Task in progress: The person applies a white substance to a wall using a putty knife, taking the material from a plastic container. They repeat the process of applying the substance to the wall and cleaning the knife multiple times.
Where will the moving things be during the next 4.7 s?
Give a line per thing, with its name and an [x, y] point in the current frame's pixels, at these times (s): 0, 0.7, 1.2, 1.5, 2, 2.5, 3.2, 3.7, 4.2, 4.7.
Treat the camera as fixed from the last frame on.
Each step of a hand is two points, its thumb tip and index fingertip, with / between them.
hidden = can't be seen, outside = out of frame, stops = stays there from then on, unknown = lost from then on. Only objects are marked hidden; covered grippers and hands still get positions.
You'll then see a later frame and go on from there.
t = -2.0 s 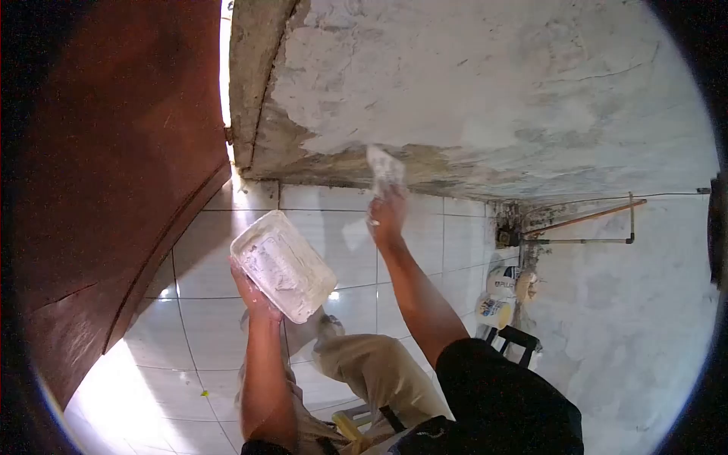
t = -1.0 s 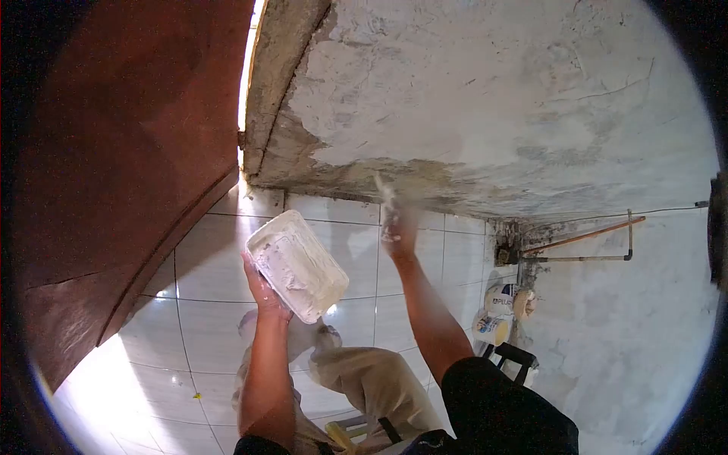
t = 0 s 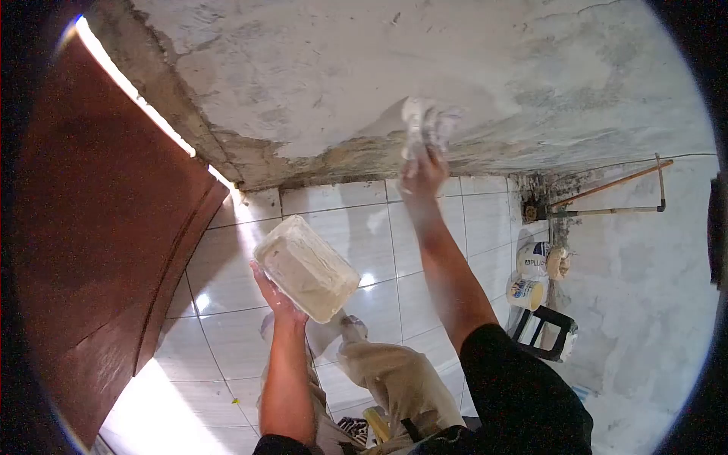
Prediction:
white rectangular plastic container: [306, 268] [317, 259] [307, 264] [312, 262] [325, 254] [339, 286] [403, 340] [395, 355] hidden [565, 382]
plaster-covered putty knife: [429, 125] [463, 165] [361, 159] [408, 181] [428, 144] [446, 175] [521, 180] [423, 158] [578, 174] [469, 195]
left hand: [249, 265]/[277, 242] [265, 256]/[288, 233] [251, 266]/[276, 240] [258, 262]/[283, 238] [274, 249]/[297, 228] [291, 281]/[312, 254] [334, 408]/[328, 302] [279, 437]/[340, 314] unknown
right hand: [413, 157]/[410, 133] [448, 177]/[452, 170] [355, 189]/[349, 175] [398, 199]/[398, 187] [412, 158]/[421, 145] [452, 175]/[455, 168] [534, 197]/[526, 186] [435, 155]/[432, 149] [586, 182]/[583, 171] [480, 192]/[476, 183]

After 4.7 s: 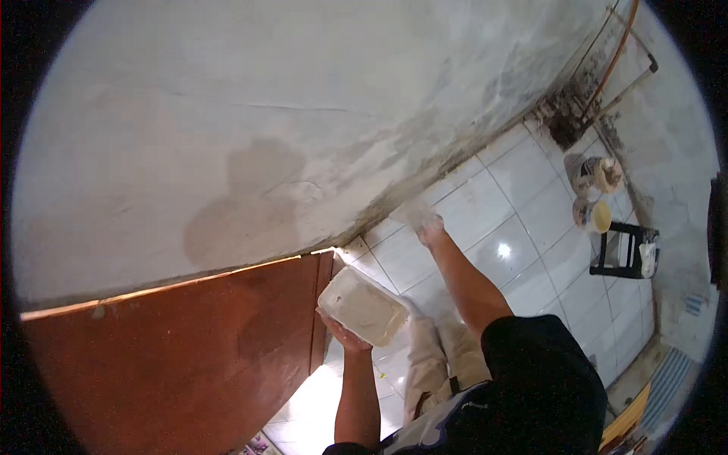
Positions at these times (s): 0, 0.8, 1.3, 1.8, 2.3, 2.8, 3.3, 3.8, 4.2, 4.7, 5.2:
white rectangular plastic container: [363, 306] [346, 307] [348, 316] [351, 311] [308, 355] [255, 438] [229, 435] [220, 442] [216, 451] outside hidden
plaster-covered putty knife: [414, 215] [362, 231] [403, 201] [429, 175] [416, 355] [273, 433] [255, 429] [249, 426] [277, 383] outside outside
left hand: [317, 314]/[334, 289] [306, 317]/[318, 296] [308, 329]/[321, 307] [312, 318]/[327, 298] [244, 355]/[270, 316] [200, 442]/[202, 371] [183, 441]/[181, 381] [163, 446]/[167, 380] outside/[149, 375] unknown
right hand: [420, 209]/[416, 205] [370, 235]/[366, 229] [406, 199]/[404, 198] [441, 174]/[435, 172] [435, 372]/[430, 319] [285, 446]/[271, 422] [270, 438]/[242, 419] [264, 445]/[247, 413] [292, 402]/[280, 370] outside/[277, 450] outside

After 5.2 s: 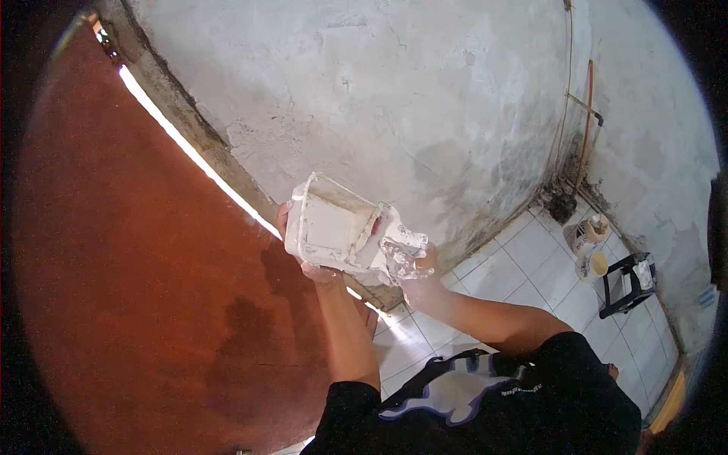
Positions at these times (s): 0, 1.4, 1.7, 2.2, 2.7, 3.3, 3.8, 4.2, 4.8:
white rectangular plastic container: [334, 226] [327, 221] [315, 180] [268, 110] outside outside outside outside outside
plaster-covered putty knife: [387, 238] [355, 221] [349, 194] [345, 43] outside outside hidden hidden outside
left hand: [298, 272]/[289, 200] [285, 210]/[314, 191] [295, 231]/[278, 177] [197, 138]/[233, 104] outside outside unknown
right hand: [389, 250]/[388, 242] [346, 228]/[348, 228] [350, 196]/[354, 192] [379, 30]/[360, 30] outside outside unknown

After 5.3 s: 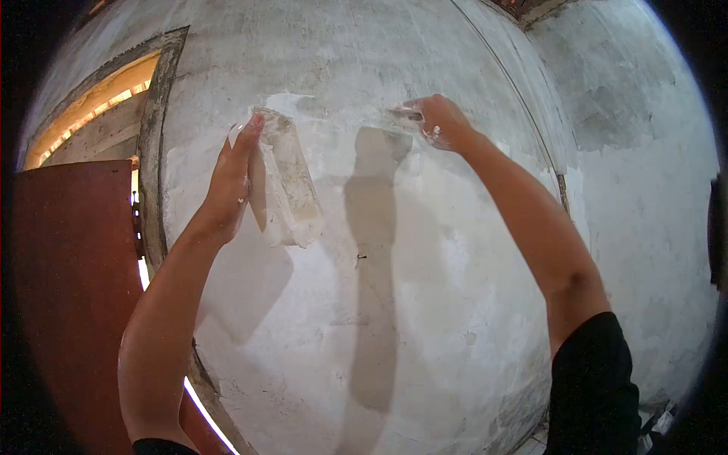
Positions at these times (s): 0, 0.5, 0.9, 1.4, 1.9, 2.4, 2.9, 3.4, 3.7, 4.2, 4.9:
white rectangular plastic container: [283, 177] [331, 176] [344, 173] [327, 168] [345, 142] [389, 155] [413, 156] [385, 168] [389, 159] [416, 152] [383, 155]
plaster-covered putty knife: [395, 115] [440, 168] [422, 120] [392, 139] [421, 199] [438, 143] [477, 151] [435, 122] [435, 143] [474, 170] [429, 137]
left hand: [256, 122]/[265, 131] [319, 119]/[309, 131] [340, 118]/[326, 125] [315, 116]/[304, 124] [322, 86]/[305, 89] [398, 98]/[361, 109] [425, 109]/[387, 110] [390, 122]/[362, 123] [386, 115]/[362, 118] [419, 104]/[386, 108] [380, 104]/[355, 108]
right hand: [426, 122]/[405, 112] [470, 182]/[449, 175] [424, 121]/[424, 116] [415, 140]/[399, 136] [444, 186]/[422, 193] [445, 166]/[439, 153] [479, 158]/[471, 152] [447, 127]/[443, 125] [459, 149]/[444, 147] [490, 172]/[480, 174] [449, 141]/[426, 136]

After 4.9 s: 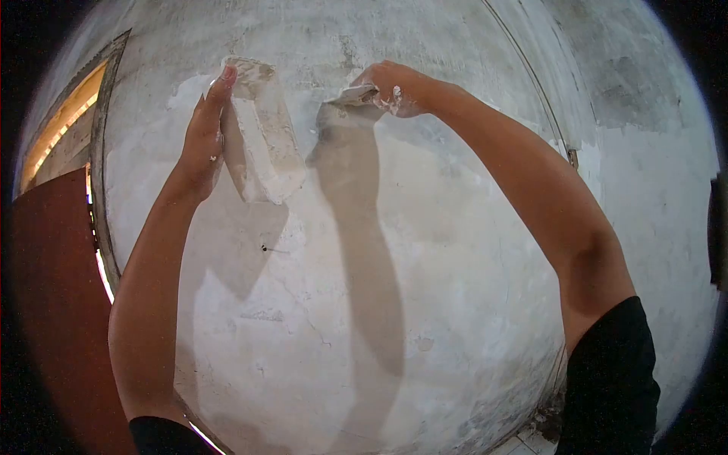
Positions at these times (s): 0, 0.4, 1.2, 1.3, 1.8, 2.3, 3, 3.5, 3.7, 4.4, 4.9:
white rectangular plastic container: [262, 131] [266, 139] [450, 114] [453, 115] [462, 103] [494, 103] [487, 106] [446, 99] [434, 94] [467, 104] [495, 107]
plaster-covered putty knife: [354, 96] [373, 171] [483, 83] [478, 74] [470, 94] [484, 122] [501, 81] [490, 65] [474, 61] [449, 78] [492, 127]
left hand: [222, 76]/[236, 80] [230, 82]/[245, 90] [474, 65]/[428, 60] [477, 68]/[434, 67] [482, 69]/[442, 53] [518, 85]/[488, 60] [496, 135]/[489, 80] [454, 126]/[453, 63] [447, 124]/[439, 59] [482, 129]/[468, 73] [502, 132]/[500, 76]
right hand: [382, 99]/[351, 96] [400, 165]/[371, 170] [497, 99]/[490, 85] [492, 87]/[484, 75] [477, 122]/[476, 119] [506, 152]/[504, 146] [515, 94]/[512, 84] [483, 69]/[489, 64] [476, 64]/[480, 59] [465, 90]/[461, 80] [505, 130]/[503, 132]

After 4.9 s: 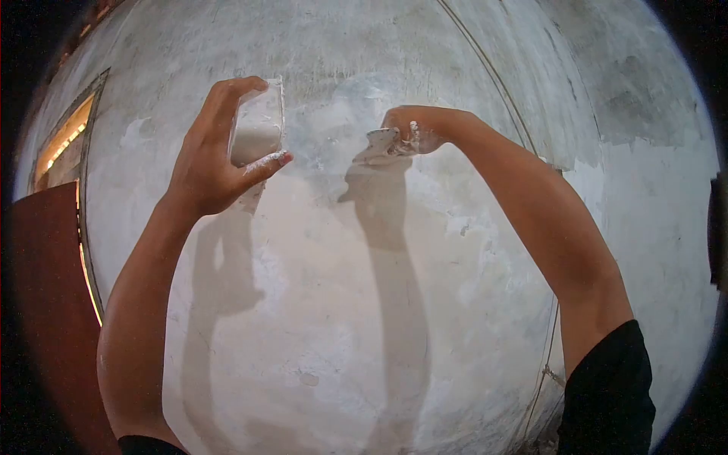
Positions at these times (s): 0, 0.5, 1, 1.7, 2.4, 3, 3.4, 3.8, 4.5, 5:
white rectangular plastic container: [257, 130] [287, 128] [322, 121] [331, 124] [354, 97] [331, 61] [335, 54] [325, 49] [313, 43] [302, 44]
plaster-covered putty knife: [381, 143] [424, 81] [409, 117] [442, 84] [404, 82] [404, 146] [436, 84] [372, 28] [404, 68] [390, 23]
left hand: [285, 157]/[264, 87] [291, 168]/[293, 91] [327, 153]/[324, 84] [338, 162]/[340, 91] [369, 126]/[358, 65] [358, 63]/[322, 26] [362, 67]/[331, 22] [346, 66]/[326, 18] [333, 56]/[311, 11] [323, 61]/[300, 14]
right hand: [401, 146]/[401, 148] [434, 86]/[430, 80] [425, 153]/[425, 149] [446, 92]/[451, 87] [420, 91]/[420, 84] [431, 147]/[426, 143] [442, 91]/[438, 84] [395, 40]/[384, 33] [427, 67]/[428, 65] [398, 30]/[398, 25]

